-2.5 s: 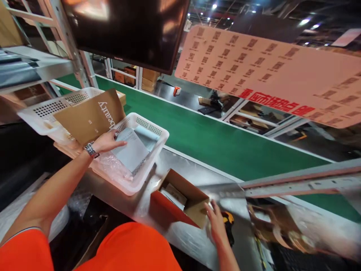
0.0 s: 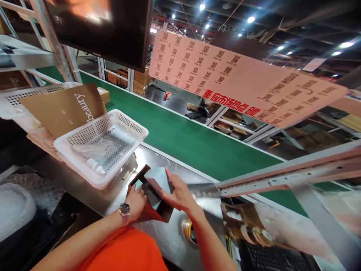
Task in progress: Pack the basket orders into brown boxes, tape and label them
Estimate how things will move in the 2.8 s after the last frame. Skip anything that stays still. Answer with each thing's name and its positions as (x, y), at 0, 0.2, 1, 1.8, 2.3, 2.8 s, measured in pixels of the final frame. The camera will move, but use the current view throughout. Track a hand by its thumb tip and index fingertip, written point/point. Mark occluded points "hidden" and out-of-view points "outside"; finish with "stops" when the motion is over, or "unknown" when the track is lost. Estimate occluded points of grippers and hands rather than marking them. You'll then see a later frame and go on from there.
light blue product boxes: (158, 184) (147, 191) (149, 195) stops
bubble wrap pouch: (93, 151) (93, 151) (99, 140) (154, 177) (192, 185) (158, 189)
small white bottle: (96, 166) (96, 166) (96, 166) (108, 157) (115, 151) (148, 206)
left hand: (146, 211)/(146, 203) (146, 203)/(148, 205) (102, 134)/(99, 136) (128, 167)/(132, 163) (119, 161)/(117, 155) (156, 199)/(151, 199)
right hand: (163, 192)/(164, 169) (149, 187)/(146, 178) (164, 184)/(164, 176) (162, 175)/(159, 176) (187, 179)/(190, 190) (165, 181)/(161, 182)

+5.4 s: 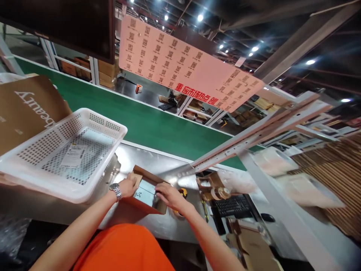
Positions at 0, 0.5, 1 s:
small brown cardboard box: (144, 193) (152, 197) (150, 197)
left hand: (136, 187)/(136, 179) (143, 211)/(141, 193) (140, 187)/(132, 176)
right hand: (159, 197)/(155, 193) (158, 191)/(162, 184) (166, 198)/(164, 189)

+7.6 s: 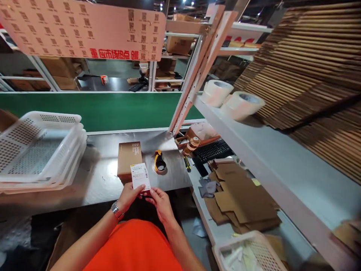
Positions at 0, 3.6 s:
white shipping label: (140, 177) (127, 156)
left hand: (147, 185)/(147, 187) (101, 173)/(102, 176)
right hand: (150, 189)/(147, 190) (125, 153)/(129, 147)

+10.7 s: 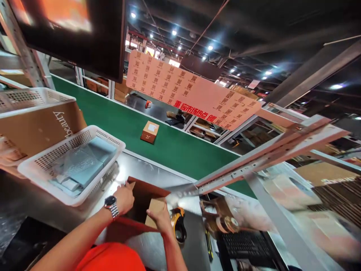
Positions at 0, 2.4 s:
yellow tape dispenser: (179, 224) (154, 208)
larger brown cardboard box: (144, 205) (141, 221)
right hand: (149, 213)/(156, 197) (165, 203)/(159, 200)

